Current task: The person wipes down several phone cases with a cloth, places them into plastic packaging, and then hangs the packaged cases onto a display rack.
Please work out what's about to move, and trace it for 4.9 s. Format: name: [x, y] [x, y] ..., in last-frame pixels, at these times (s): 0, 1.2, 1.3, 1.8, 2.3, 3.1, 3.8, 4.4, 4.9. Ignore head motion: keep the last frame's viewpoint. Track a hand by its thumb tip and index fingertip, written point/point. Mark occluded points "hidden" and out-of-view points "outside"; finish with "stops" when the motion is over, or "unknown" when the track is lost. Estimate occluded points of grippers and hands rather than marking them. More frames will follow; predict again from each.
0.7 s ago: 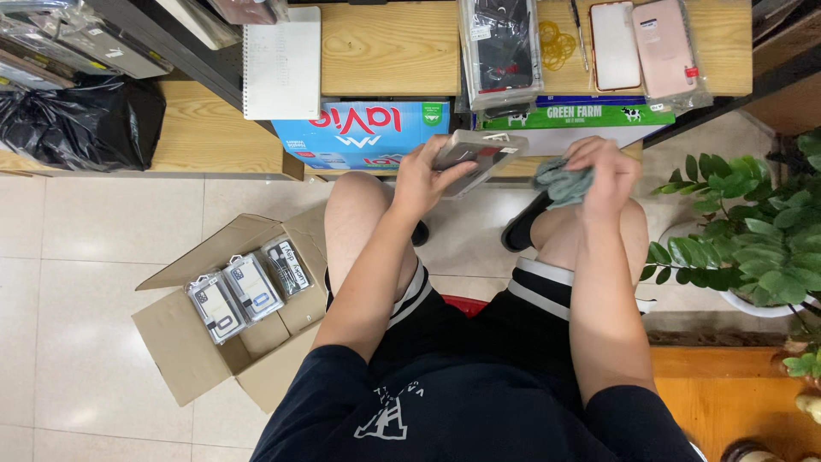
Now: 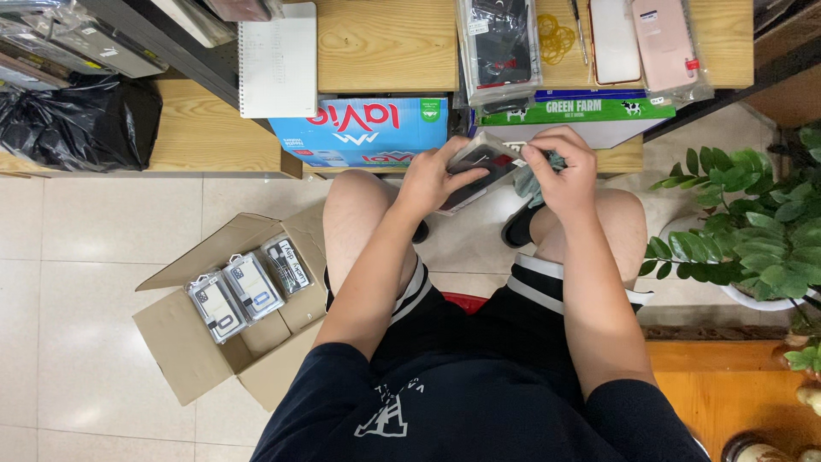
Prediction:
black phone case in clear packaging: [481, 171] [431, 143] [450, 154] [470, 180] [470, 179] [435, 148] [438, 152] [423, 130] [477, 189]
gray-green cleaning cloth: [532, 177] [467, 198] [474, 193] [499, 164] [500, 165] [470, 194] [464, 194] [454, 182] [489, 166]
left hand: [484, 175]/[472, 150] [417, 121]/[407, 120] [446, 132]/[431, 124] [473, 153]/[463, 146] [473, 154]/[462, 146] [423, 125]/[413, 122] [426, 126]/[415, 124] [436, 126]/[390, 91] [490, 156]/[499, 146]
right hand: [524, 144]/[526, 147] [464, 177]/[463, 154] [473, 168]/[473, 149] [499, 140]/[504, 125] [519, 145]/[515, 126] [469, 178]/[465, 157] [461, 179]/[456, 160] [453, 188]/[455, 149] [497, 163]/[509, 121]

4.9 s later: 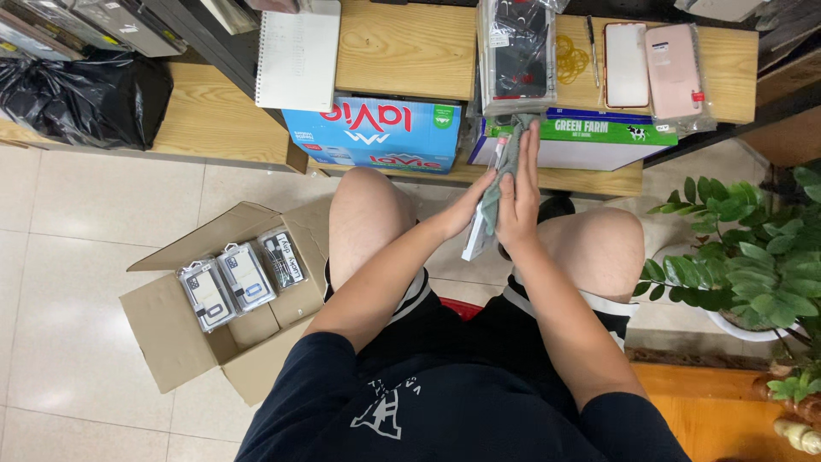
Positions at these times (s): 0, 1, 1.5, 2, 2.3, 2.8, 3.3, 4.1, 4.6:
black phone case in clear packaging: [486, 195] [482, 187] [473, 189] [468, 153] [485, 183] [479, 190] [465, 156] [481, 173] [500, 173]
gray-green cleaning cloth: [502, 173] [501, 165] [485, 177] [449, 188] [498, 170] [493, 170] [468, 178] [492, 175] [509, 184]
left hand: [503, 164]/[510, 156] [483, 154]/[508, 159] [479, 149]/[507, 155] [452, 146]/[478, 138] [489, 162]/[506, 156] [498, 162]/[507, 156] [454, 143]/[483, 135] [474, 160]/[487, 123] [464, 163]/[416, 108]
right hand: [509, 171]/[525, 131] [513, 157]/[531, 120] [492, 176]/[503, 136] [451, 209]/[453, 173] [512, 168]/[531, 129] [503, 173]/[520, 132] [470, 188]/[478, 151] [455, 208]/[524, 128] [486, 186]/[537, 122]

